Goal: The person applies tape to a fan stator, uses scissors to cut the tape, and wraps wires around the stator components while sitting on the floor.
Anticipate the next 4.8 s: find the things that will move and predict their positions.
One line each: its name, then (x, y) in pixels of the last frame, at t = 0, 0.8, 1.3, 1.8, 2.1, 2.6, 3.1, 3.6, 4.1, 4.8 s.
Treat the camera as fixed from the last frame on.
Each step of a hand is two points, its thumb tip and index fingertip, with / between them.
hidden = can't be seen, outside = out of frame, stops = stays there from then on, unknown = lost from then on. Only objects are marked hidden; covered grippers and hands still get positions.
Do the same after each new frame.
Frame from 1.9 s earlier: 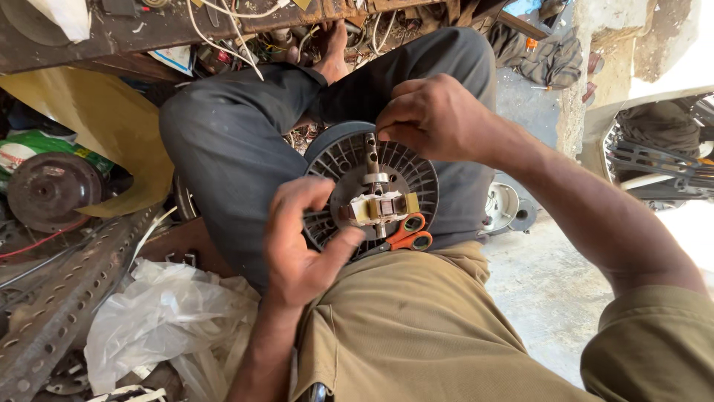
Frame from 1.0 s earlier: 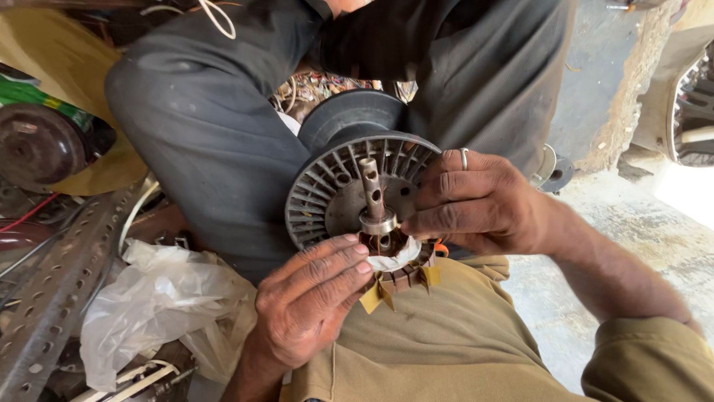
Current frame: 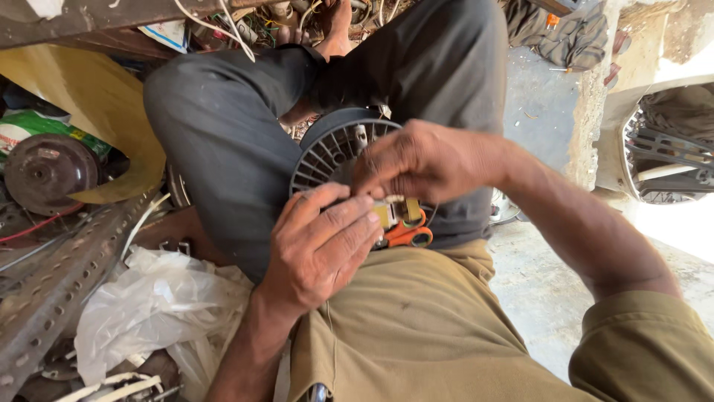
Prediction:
fan stator with metal shaft: (385, 212) (346, 271) (346, 271) (346, 271) (346, 271) (346, 271) (346, 271) (353, 242) (352, 236) (368, 245)
left hand: (380, 231)/(375, 215) (354, 198)/(350, 191) (350, 217)/(332, 216) (367, 223)/(350, 227) (358, 205)/(354, 200) (348, 203)/(343, 190) (367, 176)/(354, 177) (369, 275)/(374, 276) (396, 256)/(393, 253) (355, 271)/(369, 264)
right hand: (380, 198)/(355, 195) (408, 289)/(415, 284) (405, 157)/(410, 149) (405, 133)/(399, 132) (427, 250)/(426, 246) (426, 250)/(416, 245) (426, 205)/(414, 196) (418, 330)/(426, 316) (446, 261)/(431, 249) (426, 339)/(415, 329)

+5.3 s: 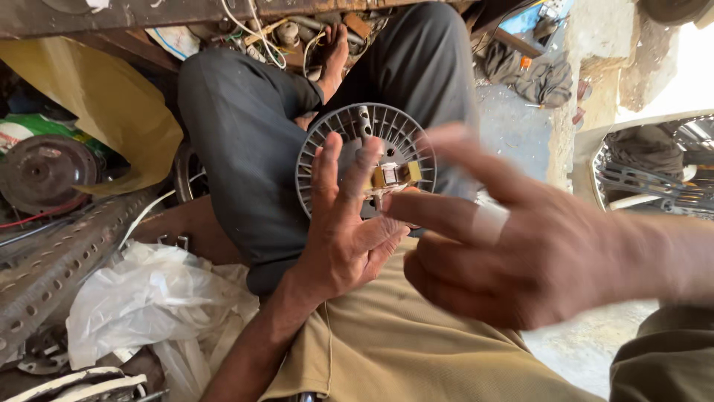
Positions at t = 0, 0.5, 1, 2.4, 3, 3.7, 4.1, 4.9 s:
left hand: (402, 225)/(399, 212) (380, 171)/(374, 163) (378, 212)/(375, 209) (394, 115)/(370, 121) (400, 210)/(400, 196) (390, 211)/(396, 202) (394, 130)/(377, 125) (390, 214)/(395, 195)
right hand: (428, 262)/(428, 252) (414, 105)/(415, 103) (388, 140)/(386, 141) (455, 112)/(455, 118) (421, 183)/(411, 176) (405, 165)/(412, 172) (426, 214)/(427, 213) (403, 150)/(407, 153)

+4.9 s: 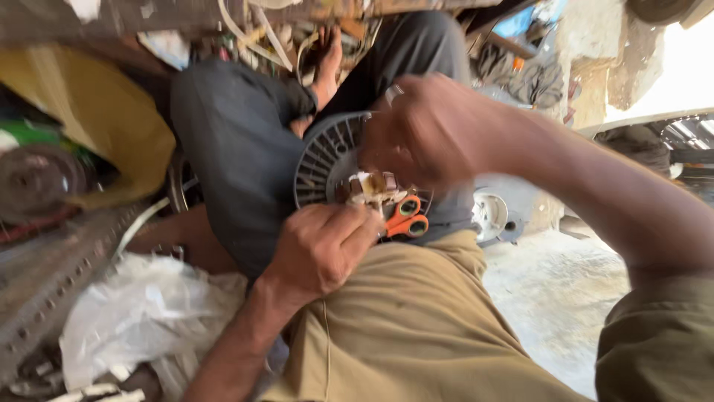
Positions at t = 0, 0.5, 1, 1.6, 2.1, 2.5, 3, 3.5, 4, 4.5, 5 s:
left hand: (375, 219)/(378, 200) (388, 204)/(389, 189) (373, 165)/(371, 154) (389, 188)/(386, 177) (382, 146)/(370, 135) (382, 152)/(365, 153) (364, 204)/(358, 191) (363, 199)/(332, 141) (370, 198)/(349, 147) (381, 193)/(376, 179) (381, 196)/(377, 180)
right hand: (383, 154)/(387, 156) (416, 212)/(430, 209) (406, 225)/(413, 225) (406, 227)/(420, 227) (415, 185)/(421, 185) (383, 104)/(378, 101) (378, 125)/(374, 124) (399, 199)/(396, 150) (388, 204)/(389, 173) (390, 188)/(396, 173) (394, 185)/(401, 172)

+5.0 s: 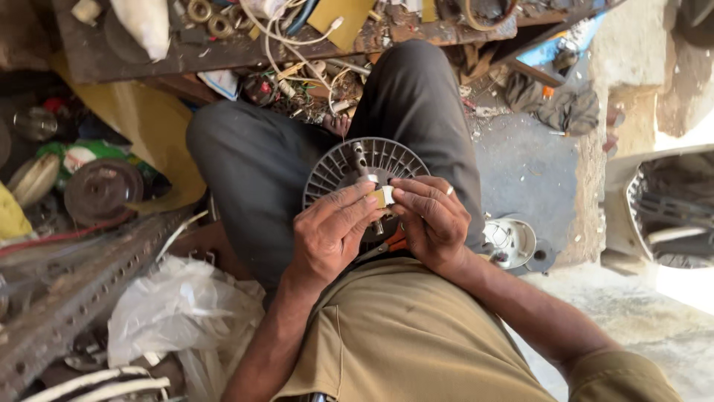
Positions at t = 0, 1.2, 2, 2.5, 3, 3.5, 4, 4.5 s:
fan stator with metal shaft: (382, 198) (384, 212) stops
white charger with cable: (277, 29) (277, 29) (277, 29) (277, 29) (294, 31) (280, 4) outside hidden
thin copper wire: hidden hidden hidden hidden hidden hidden (373, 120) (381, 102)
left hand: (379, 212)/(374, 197) (366, 187)/(363, 186) (389, 244)/(389, 237) (358, 251)/(353, 252) (288, 34)/(283, 8) (298, 60)/(298, 21) outside unknown
right hand: (392, 201)/(398, 190) (429, 274)/(428, 265) (425, 275)/(433, 263) (373, 157)/(369, 152) (392, 142)/(390, 135) (391, 139)/(387, 133) (389, 146)/(386, 139) (396, 139)/(393, 134)

